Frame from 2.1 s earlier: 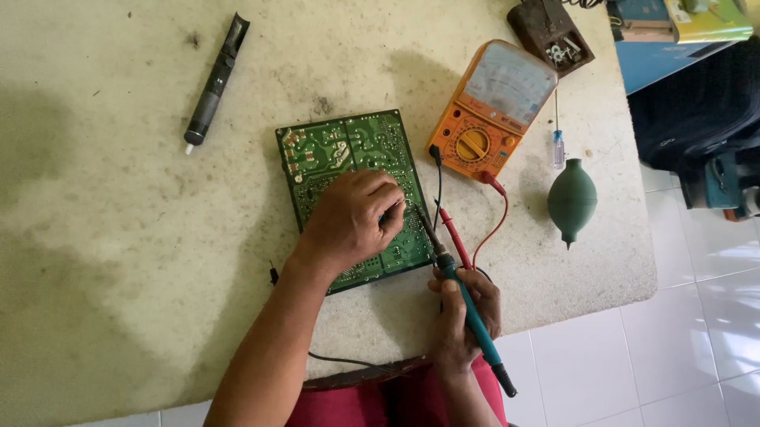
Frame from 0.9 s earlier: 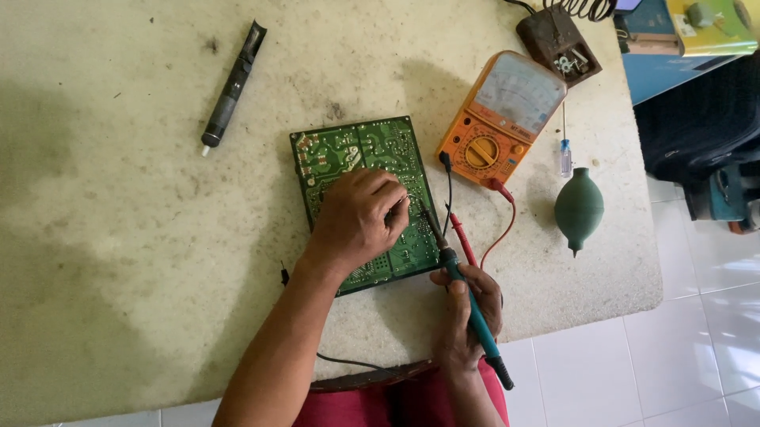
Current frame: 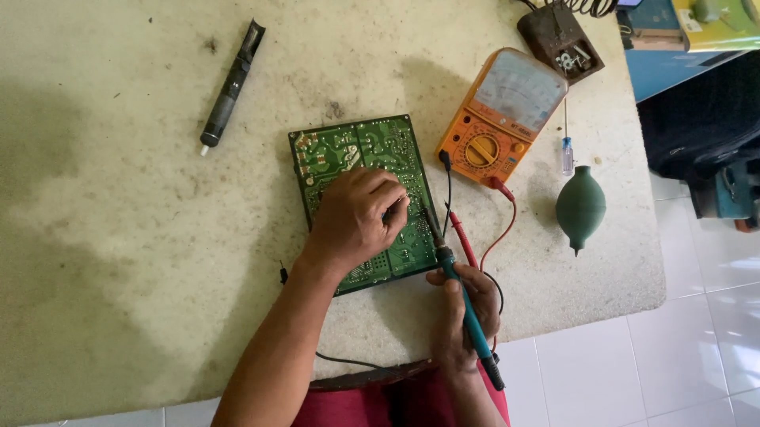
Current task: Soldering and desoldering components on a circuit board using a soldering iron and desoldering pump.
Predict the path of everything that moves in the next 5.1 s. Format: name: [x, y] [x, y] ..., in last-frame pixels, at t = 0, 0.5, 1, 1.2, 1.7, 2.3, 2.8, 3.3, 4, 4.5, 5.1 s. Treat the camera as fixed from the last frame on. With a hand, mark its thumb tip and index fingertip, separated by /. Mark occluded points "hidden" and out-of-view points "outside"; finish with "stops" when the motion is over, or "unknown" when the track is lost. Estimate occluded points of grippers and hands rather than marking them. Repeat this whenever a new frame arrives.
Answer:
teal soldering iron: [463, 297] [462, 298] [461, 297] [475, 299] [461, 262] [466, 259] stops
small blue solder wire spool: [387, 217] [388, 217] [384, 212] [306, 172] [288, 168] [276, 173] stops
left hand: [403, 196]/[400, 199] [404, 197]/[401, 197] [402, 196]/[399, 197] [330, 147]/[330, 151] [308, 150]/[291, 145] [298, 143]/[288, 165] [297, 144]/[287, 167] [297, 143]/[286, 170] [298, 148]/[289, 172] stops
right hand: [454, 283]/[457, 270] [454, 286]/[458, 271] [454, 281]/[458, 268] [469, 286]/[485, 269] [411, 249]/[453, 225] [408, 250]/[467, 226] stops

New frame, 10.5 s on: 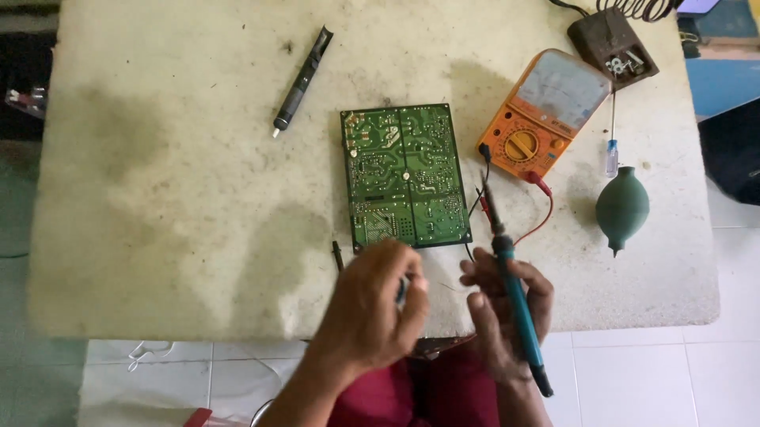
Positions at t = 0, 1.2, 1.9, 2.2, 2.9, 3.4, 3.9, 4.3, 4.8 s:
teal soldering iron: [513, 285] [494, 282] [484, 285] [480, 285] stops
small blue solder wire spool: [401, 291] [410, 240] [417, 243] hidden hidden hidden [412, 239] stops
left hand: [420, 281]/[415, 288] [427, 213]/[423, 212] [429, 214]/[428, 219] [427, 214]/[428, 218] [431, 216]/[429, 217] [428, 214]/[428, 216] stops
right hand: [476, 300]/[509, 268] [490, 277]/[490, 254] [477, 269]/[474, 252] [473, 270]/[471, 256] [471, 273]/[466, 261] [474, 273]/[471, 260] [472, 276]/[468, 257] [468, 270]/[465, 254] [469, 270]/[465, 255]

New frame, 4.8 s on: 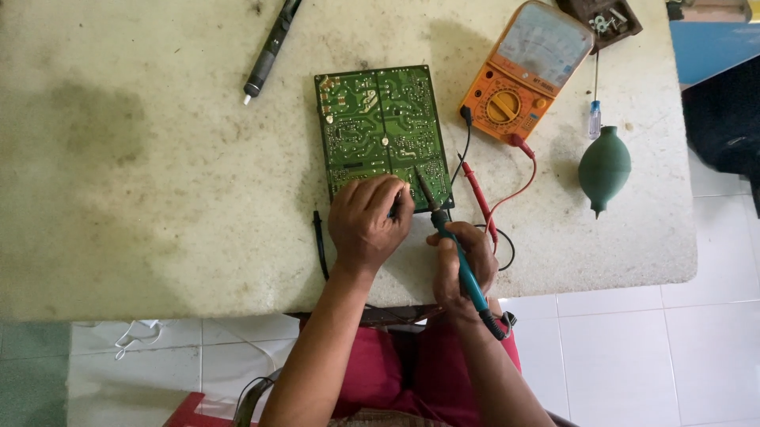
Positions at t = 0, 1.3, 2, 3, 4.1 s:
teal soldering iron: [458, 255] [507, 218] stops
right hand: [449, 239]/[445, 225] [498, 205]/[491, 203] [490, 205]/[487, 206] stops

